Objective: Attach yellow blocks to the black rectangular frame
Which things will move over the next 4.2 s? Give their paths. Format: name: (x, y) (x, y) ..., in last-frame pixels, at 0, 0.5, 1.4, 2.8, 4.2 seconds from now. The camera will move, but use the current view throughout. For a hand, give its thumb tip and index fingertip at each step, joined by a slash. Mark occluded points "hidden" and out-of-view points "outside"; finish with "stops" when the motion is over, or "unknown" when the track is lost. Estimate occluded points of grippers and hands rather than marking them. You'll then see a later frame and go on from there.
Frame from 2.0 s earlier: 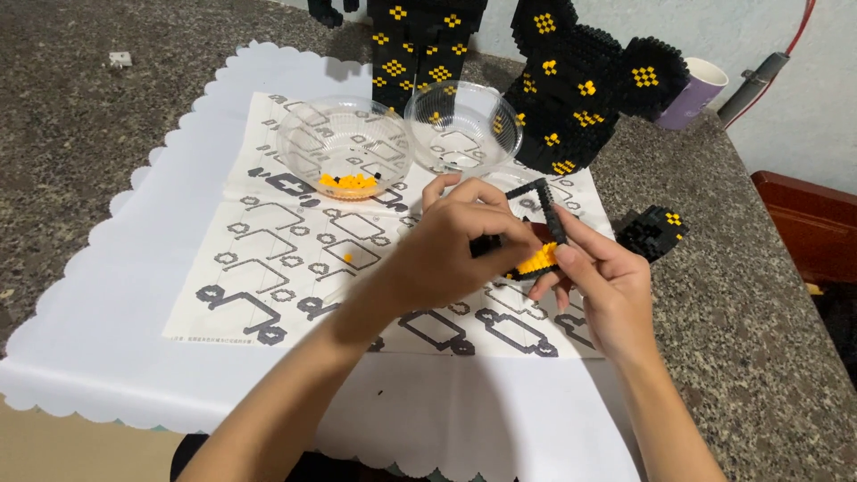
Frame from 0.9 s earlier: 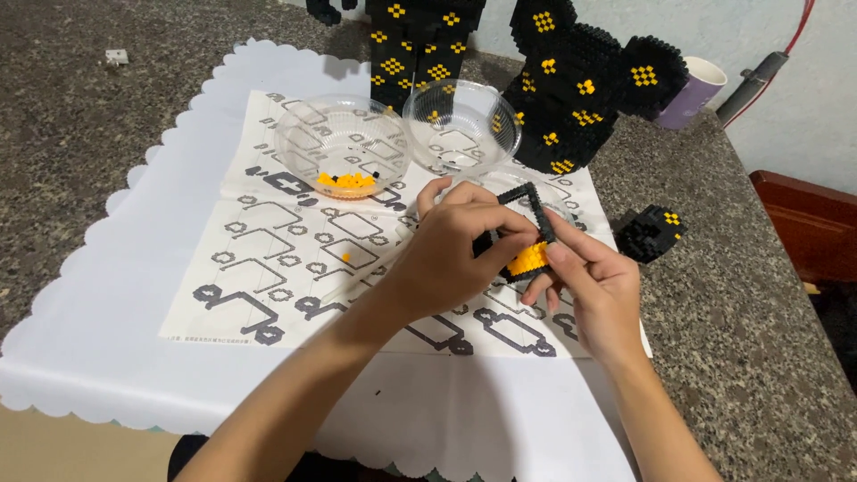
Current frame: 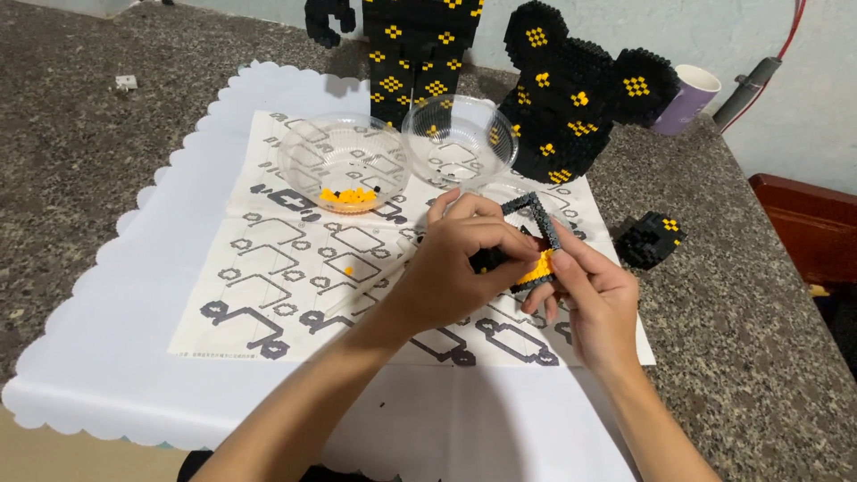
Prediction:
left hand: (533, 261)/(533, 263) (529, 258)/(532, 260) (518, 254)/(526, 250) (526, 248)/(531, 245) (506, 218)/(528, 223)

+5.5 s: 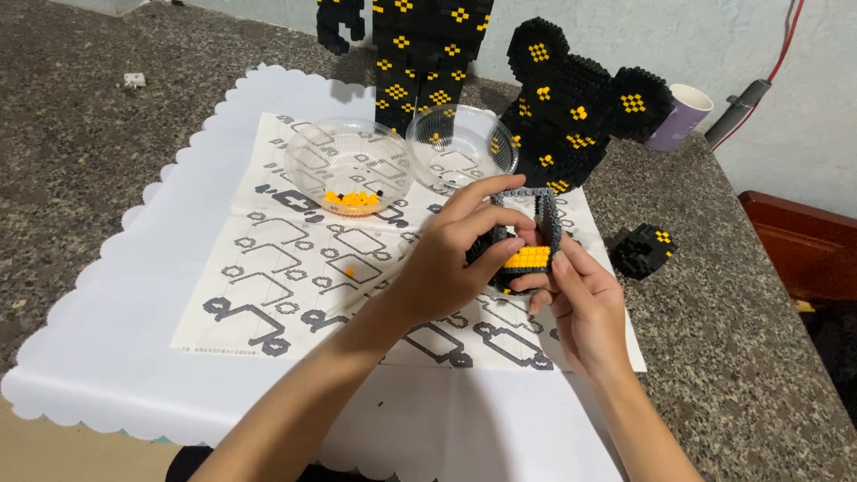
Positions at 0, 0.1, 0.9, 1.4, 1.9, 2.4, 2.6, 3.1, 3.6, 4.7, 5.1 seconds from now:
black rectangular block frame with yellow section: (526, 234) (527, 234) (564, 219) (576, 216) (573, 218) (573, 219) (565, 219) (552, 229) (552, 228) (543, 231) (543, 234)
left hand: (520, 238)/(530, 234) (521, 237)/(528, 232) (511, 223)/(516, 194) (476, 276)/(492, 271) (477, 279)/(495, 270) (500, 262)/(501, 264) (508, 226)/(513, 227) (545, 240)/(551, 235) (547, 242)/(542, 236) (538, 244)/(543, 234) (542, 247)/(546, 249)
right hand: (559, 258)/(545, 227) (560, 259)/(544, 227) (583, 251)/(579, 222) (595, 245)/(596, 219) (593, 245)/(593, 219) (593, 245)/(588, 217) (588, 245)/(582, 217) (571, 256)/(573, 224) (569, 258)/(573, 225) stops

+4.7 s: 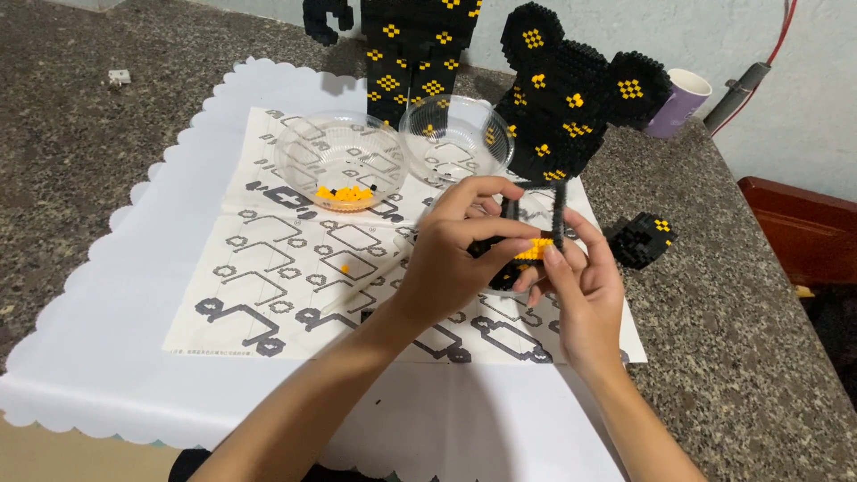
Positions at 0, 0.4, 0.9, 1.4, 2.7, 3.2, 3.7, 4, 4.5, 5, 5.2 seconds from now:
black rectangular block frame with yellow section: (534, 225) (535, 228) (536, 226) (533, 226) (524, 229) (514, 236) (514, 233) (514, 233) (512, 233) (525, 228) (533, 222)
left hand: (529, 238)/(533, 228) (533, 241)/(537, 243) (521, 241)/(514, 257) (516, 240)/(510, 248) (517, 243)/(512, 247) (502, 248)/(499, 256) (501, 247)/(498, 254) (503, 250)/(499, 255) (501, 248)/(496, 259) (516, 250)/(515, 218) (520, 252)/(520, 204)
right hand: (553, 254)/(564, 216) (556, 251)/(562, 216) (558, 251)/(563, 218) (557, 253)/(560, 219) (548, 256)/(553, 223) (546, 251)/(540, 220) (545, 252)/(542, 215) (545, 251)/(542, 215) (545, 253)/(539, 218) (559, 243)/(547, 214) (562, 246)/(558, 215)

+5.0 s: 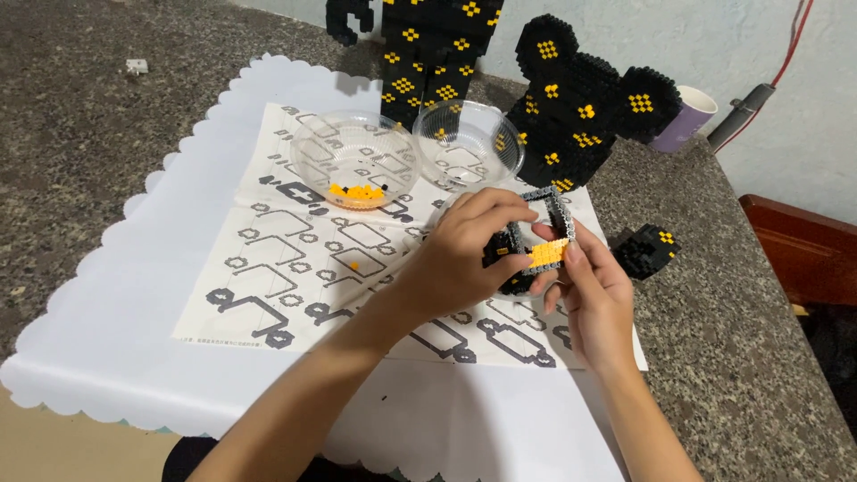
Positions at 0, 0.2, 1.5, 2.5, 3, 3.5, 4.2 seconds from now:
black rectangular block frame with yellow section: (541, 232) (549, 226) (572, 225) (567, 228) (592, 220) (607, 217) (587, 219)
left hand: (534, 252)/(534, 221) (538, 255)/(540, 208) (520, 214)/(525, 209) (553, 246)/(549, 248) (480, 241)/(489, 239) (517, 231)/(524, 242) (499, 211)/(511, 201)
right hand: (573, 248)/(561, 219) (576, 251)/(572, 221) (560, 257)/(570, 221) (562, 255)/(564, 222) (589, 243)/(592, 216) (609, 240)/(603, 214) (605, 242)/(588, 216)

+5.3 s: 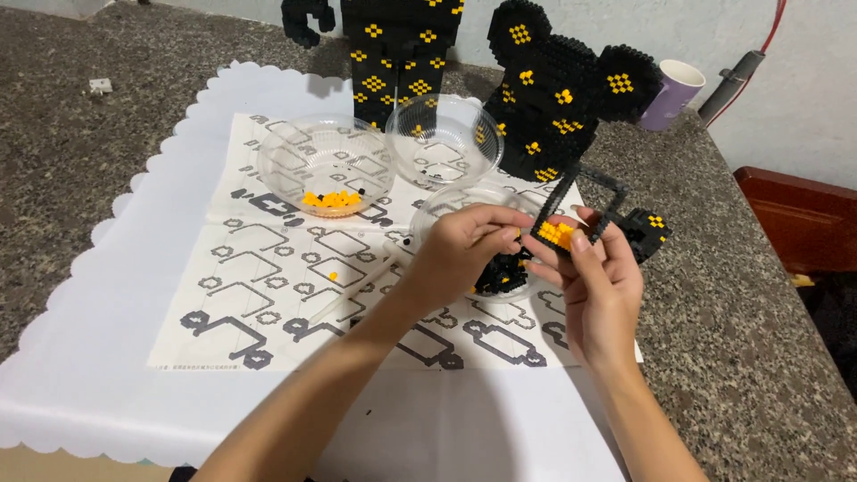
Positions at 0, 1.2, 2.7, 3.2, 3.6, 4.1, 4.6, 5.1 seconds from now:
black rectangular block frame with yellow section: (577, 214) (571, 216) (536, 223) (515, 308) (541, 256) (505, 233) (512, 234) (519, 232)
tiny yellow block: (517, 238) hidden hidden hidden hidden hidden (509, 203) (542, 235)
left hand: (513, 232)/(525, 223) (482, 210)/(502, 216) (492, 206)/(495, 240) (497, 254)/(476, 291) (488, 201)/(514, 184) (491, 187)/(510, 173) (516, 207)/(517, 198) (533, 232)/(543, 232)
right hand: (579, 236)/(577, 213) (587, 241)/(569, 216) (557, 255)/(534, 218) (537, 293)/(515, 234) (567, 246)/(558, 231) (531, 254)/(530, 236) (517, 264)/(521, 225) (516, 265)/(526, 226)

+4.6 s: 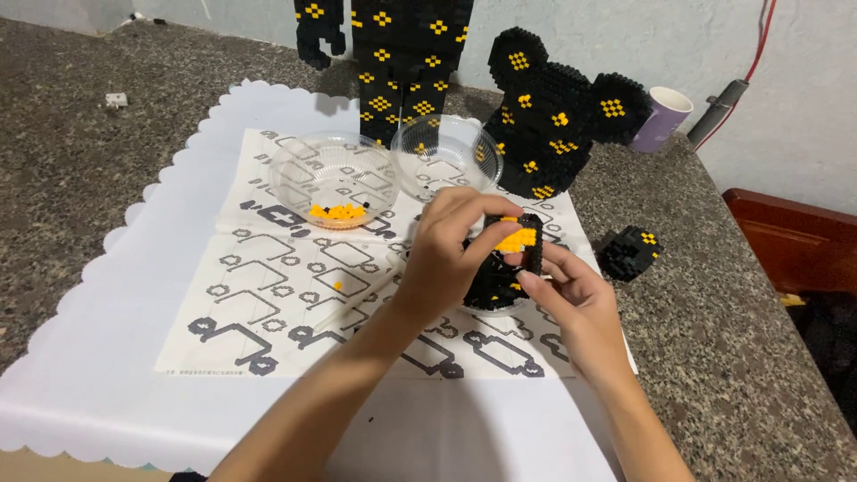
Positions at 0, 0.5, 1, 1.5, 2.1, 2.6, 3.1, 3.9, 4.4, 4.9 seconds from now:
black rectangular block frame with yellow section: (512, 249) (519, 247) (519, 248) (517, 249) (516, 250) (516, 250) (514, 253) (520, 240) (533, 232) (531, 239)
tiny yellow block: (509, 220) (541, 250) (531, 232) hidden hidden hidden hidden hidden hidden hidden
left hand: (516, 223)/(517, 215) (532, 247)/(541, 247) (523, 247)/(535, 248) (517, 246)/(527, 252) (514, 244)/(524, 253) (511, 243)/(517, 256) (513, 242)/(512, 256) (504, 218)/(481, 202) (534, 259)/(534, 251) (532, 251)/(530, 239)
right hand: (516, 278)/(520, 241) (515, 279)/(525, 241) (515, 279)/(525, 238) (520, 274)/(528, 237) (521, 273)/(528, 239) (519, 276)/(529, 242) (515, 277)/(528, 242) (533, 267)/(536, 233) (552, 274)/(549, 257) (563, 265)/(538, 264)

